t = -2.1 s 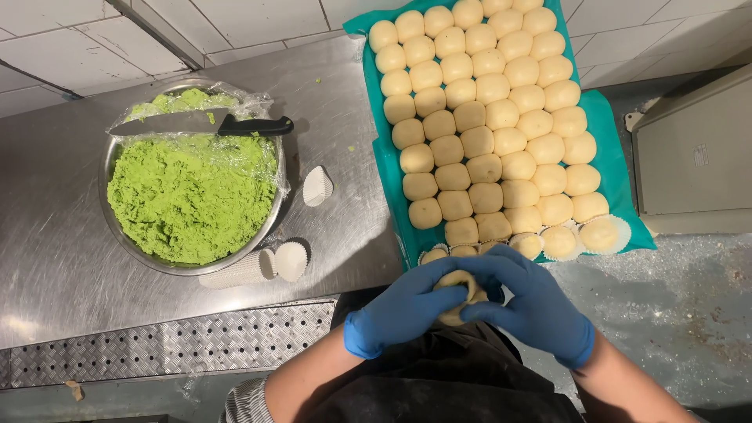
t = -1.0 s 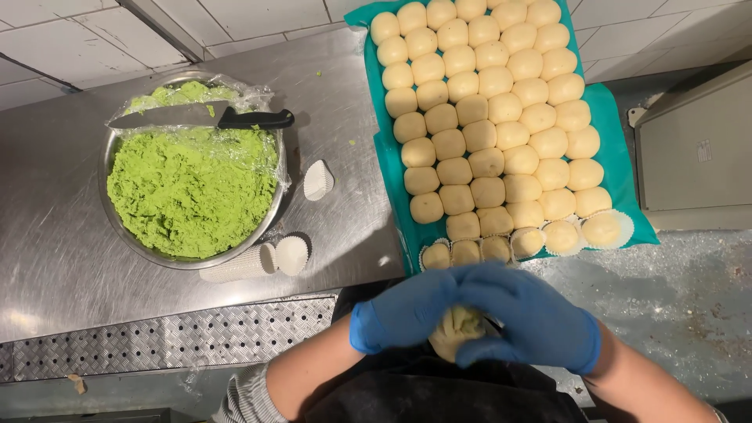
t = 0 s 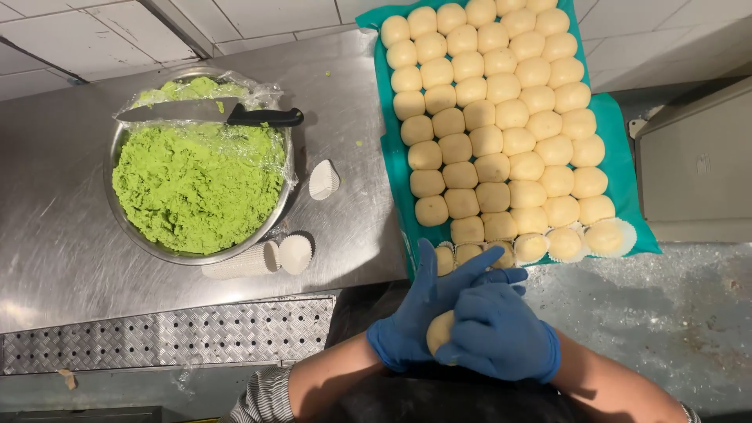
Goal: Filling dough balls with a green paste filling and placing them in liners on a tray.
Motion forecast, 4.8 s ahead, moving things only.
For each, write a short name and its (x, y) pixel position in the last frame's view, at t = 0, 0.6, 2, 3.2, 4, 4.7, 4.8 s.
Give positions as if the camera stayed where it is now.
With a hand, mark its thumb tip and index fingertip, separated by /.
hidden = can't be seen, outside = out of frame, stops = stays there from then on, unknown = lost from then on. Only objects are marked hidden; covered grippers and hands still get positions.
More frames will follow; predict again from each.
dough ball with green filling: (445, 335) (454, 294) (440, 283) (456, 289) hidden hidden (457, 288)
left hand: (421, 249)/(508, 254) (464, 304)/(471, 253) (430, 251)/(464, 238) (443, 268)/(450, 226) (355, 237)/(459, 197) (358, 216)/(452, 188) (384, 233)/(468, 221)
right hand: (444, 350)/(465, 335) (448, 281)/(456, 274) (447, 312)/(472, 268) (437, 300)/(443, 257) (412, 333)/(409, 312) (420, 327)/(412, 295) (435, 300)/(434, 262)

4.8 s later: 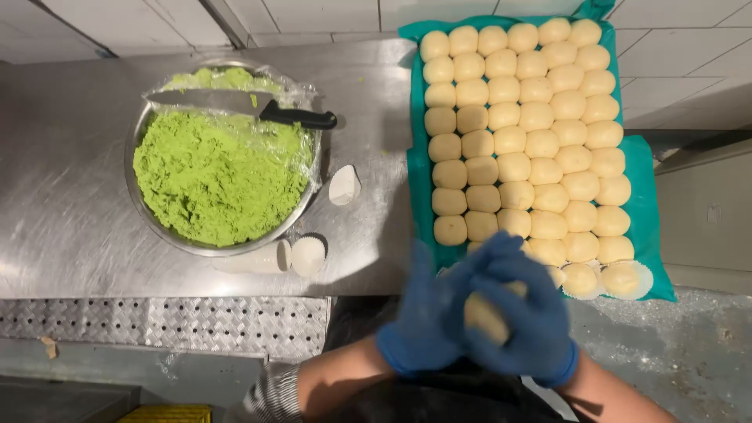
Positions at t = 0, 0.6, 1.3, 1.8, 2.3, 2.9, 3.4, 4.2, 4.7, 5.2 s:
dough ball with green filling: (489, 315) (469, 308) hidden hidden hidden hidden (498, 270) (483, 252) (465, 249) (449, 256)
white fluted paper liner: (344, 184) (344, 184) (458, 260) (469, 269) (476, 274) (466, 273) (473, 256) (490, 254) (467, 251) (450, 256)
white fluted paper liner: hidden hidden hidden hidden (458, 286) (370, 193) stops
left hand: (420, 248)/(504, 246) (434, 209)/(459, 203) (445, 285)/(448, 267) (449, 306)/(452, 284) (436, 291)/(438, 271) (450, 268)/(456, 249) (462, 253)/(473, 238) (477, 253)/(478, 233) (465, 304)/(458, 276) (457, 295)/(455, 272)
right hand: (463, 323)/(470, 286) (451, 309)/(461, 279) (470, 288)/(466, 247) (472, 299)/(481, 269) (491, 305)/(510, 300) (473, 305)/(477, 294) (513, 269)/(497, 249) (503, 262)/(517, 220) (473, 247)/(476, 231) (459, 261)/(456, 253)

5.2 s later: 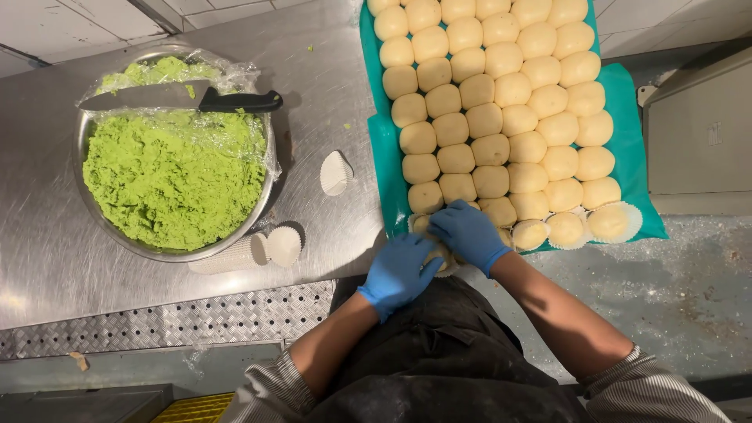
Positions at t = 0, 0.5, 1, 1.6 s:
right hand: (439, 231)/(435, 224) (450, 225)/(469, 208) (449, 229)/(465, 212) (456, 239)/(466, 218)

